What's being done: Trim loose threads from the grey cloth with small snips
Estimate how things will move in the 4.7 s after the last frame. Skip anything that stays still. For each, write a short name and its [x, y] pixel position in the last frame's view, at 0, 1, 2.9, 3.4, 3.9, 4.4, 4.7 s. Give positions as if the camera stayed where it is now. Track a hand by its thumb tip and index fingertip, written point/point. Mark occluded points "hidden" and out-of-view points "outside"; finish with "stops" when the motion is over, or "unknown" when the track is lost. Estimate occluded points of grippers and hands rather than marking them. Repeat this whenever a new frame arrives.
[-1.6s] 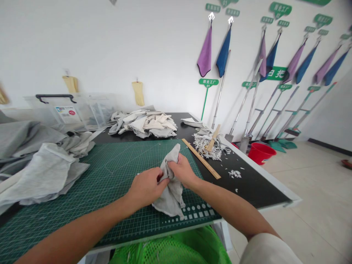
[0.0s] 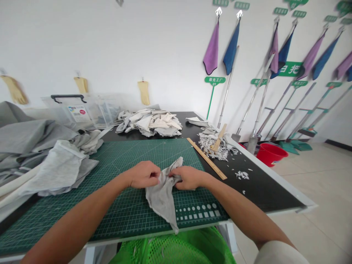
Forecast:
small grey cloth piece: [164, 192] [161, 182] [159, 183] [159, 183] [159, 183] [159, 182] [153, 192]
small blue thread snips: hidden hidden hidden [93, 165] [96, 166] [117, 156] [132, 159]
left hand: [156, 181]/[153, 181] [139, 164]/[140, 160] unknown
right hand: [176, 187]/[169, 177] [169, 176]/[169, 174] [168, 176]/[169, 174] [168, 176]/[168, 175] [168, 176]/[168, 174] [168, 176]/[168, 174] [171, 181]/[164, 177]

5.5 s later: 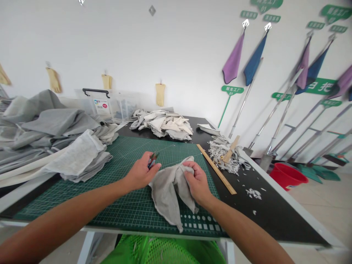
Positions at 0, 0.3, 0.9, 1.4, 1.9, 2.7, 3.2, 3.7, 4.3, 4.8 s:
small blue thread snips: [152, 161] [165, 178] [159, 175] [158, 172] [160, 174] [159, 173] [159, 166] hidden hidden [162, 189]
left hand: [158, 164]/[155, 160] [175, 188]/[167, 183] [166, 177]/[161, 181] [164, 173]/[159, 178] [166, 177]/[161, 180] [166, 173]/[162, 178] [164, 168]/[162, 166] [172, 186]/[173, 201] [169, 183]/[168, 195] [172, 191]/[165, 195]
right hand: [186, 172]/[184, 166] [186, 171]/[185, 166] [173, 187]/[175, 170] [182, 182]/[181, 180] [185, 181]/[183, 179] [183, 183]/[184, 181] [184, 180]/[184, 178] [183, 181]/[184, 179] [178, 181]/[184, 180] [179, 179]/[184, 181]

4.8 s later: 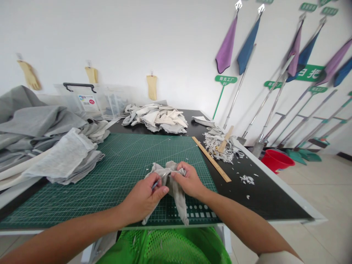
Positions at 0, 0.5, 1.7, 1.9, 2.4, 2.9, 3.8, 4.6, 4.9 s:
small grey cloth piece: [172, 185] [167, 189] [164, 195] [164, 196] [165, 199] [165, 198] [163, 199] [165, 196] [165, 197]
small blue thread snips: [156, 184] [158, 176] [158, 174] [158, 174] [154, 174] [156, 180] [156, 176] [161, 186] [160, 186]
left hand: [166, 185]/[159, 189] [165, 179]/[167, 167] [163, 176]/[161, 182] [162, 176]/[161, 183] [162, 175]/[159, 181] [163, 181]/[159, 188] [163, 181]/[158, 187] [158, 190]/[159, 203] [158, 188]/[158, 202]
right hand: [173, 173]/[179, 174] [172, 180]/[173, 179] [169, 182]/[172, 182] [172, 184]/[174, 185] [175, 180]/[177, 179] [173, 180]/[177, 180] [168, 186]/[169, 191] [170, 181]/[170, 186] [170, 182]/[171, 187]

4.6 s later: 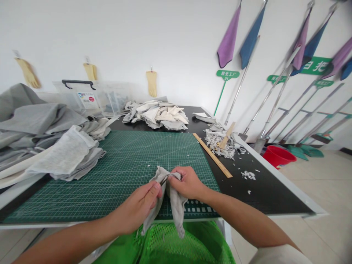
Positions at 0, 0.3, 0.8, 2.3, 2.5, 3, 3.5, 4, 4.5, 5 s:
small blue thread snips: [162, 182] [161, 182] [162, 182] [161, 182] [161, 183] [162, 184] [162, 184] [163, 184] [162, 184] [152, 182]
left hand: [159, 186]/[161, 199] [159, 184]/[160, 198] [160, 184]/[158, 199] [159, 183]/[156, 198] [159, 184]/[156, 198] [161, 185]/[156, 198] [162, 186]/[156, 198] [162, 186]/[155, 199] [162, 187]/[155, 199] [163, 187]/[158, 189]

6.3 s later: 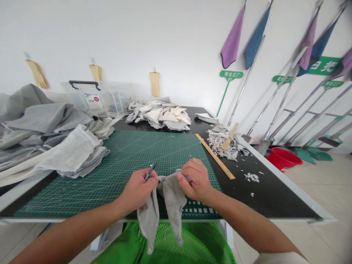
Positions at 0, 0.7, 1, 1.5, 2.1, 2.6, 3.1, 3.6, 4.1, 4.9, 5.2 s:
small blue thread snips: [150, 172] [152, 173] [150, 171] [149, 173] [155, 181] [157, 180] [156, 183] [157, 192] [153, 193] [158, 187] [157, 187]
left hand: [157, 178]/[154, 184] [158, 178]/[157, 185] [155, 176]/[154, 183] [153, 175]/[151, 183] [161, 184]/[164, 176] [165, 182]/[163, 190] [164, 182]/[165, 188] [164, 192]/[167, 192] [155, 201]/[160, 193] [162, 187]/[163, 190] [164, 185]/[163, 192]
right hand: [178, 176]/[180, 179] [174, 188]/[174, 190] [176, 190]/[176, 191] [179, 190]/[179, 191] [176, 189]/[177, 192] [174, 192]/[176, 194] [171, 188]/[172, 184] [173, 192]/[177, 192] [172, 192]/[177, 195] [172, 182]/[172, 181] [173, 180]/[174, 184]

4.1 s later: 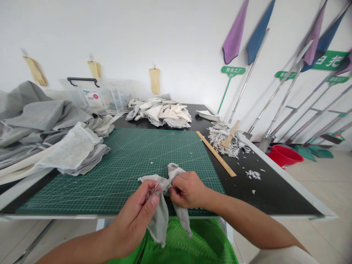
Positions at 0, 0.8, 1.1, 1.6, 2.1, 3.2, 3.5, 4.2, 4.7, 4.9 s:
small blue thread snips: [154, 191] [159, 184] [158, 184] [158, 184] [159, 185] [157, 197] [155, 199] [154, 206] [154, 193] [150, 189]
left hand: [156, 198]/[161, 190] [164, 185]/[164, 188] [165, 183]/[164, 189] [165, 182]/[164, 188] [164, 184]/[163, 191] [160, 196]/[165, 189] [159, 197]/[164, 190] [161, 202]/[167, 184] [160, 201]/[161, 187] [153, 194]/[154, 185]
right hand: [173, 190]/[178, 193] [173, 180]/[173, 179] [175, 177]/[175, 182] [172, 187]/[172, 188] [174, 181]/[171, 186] [171, 195]/[169, 190] [173, 188]/[171, 186] [173, 193]/[173, 194] stops

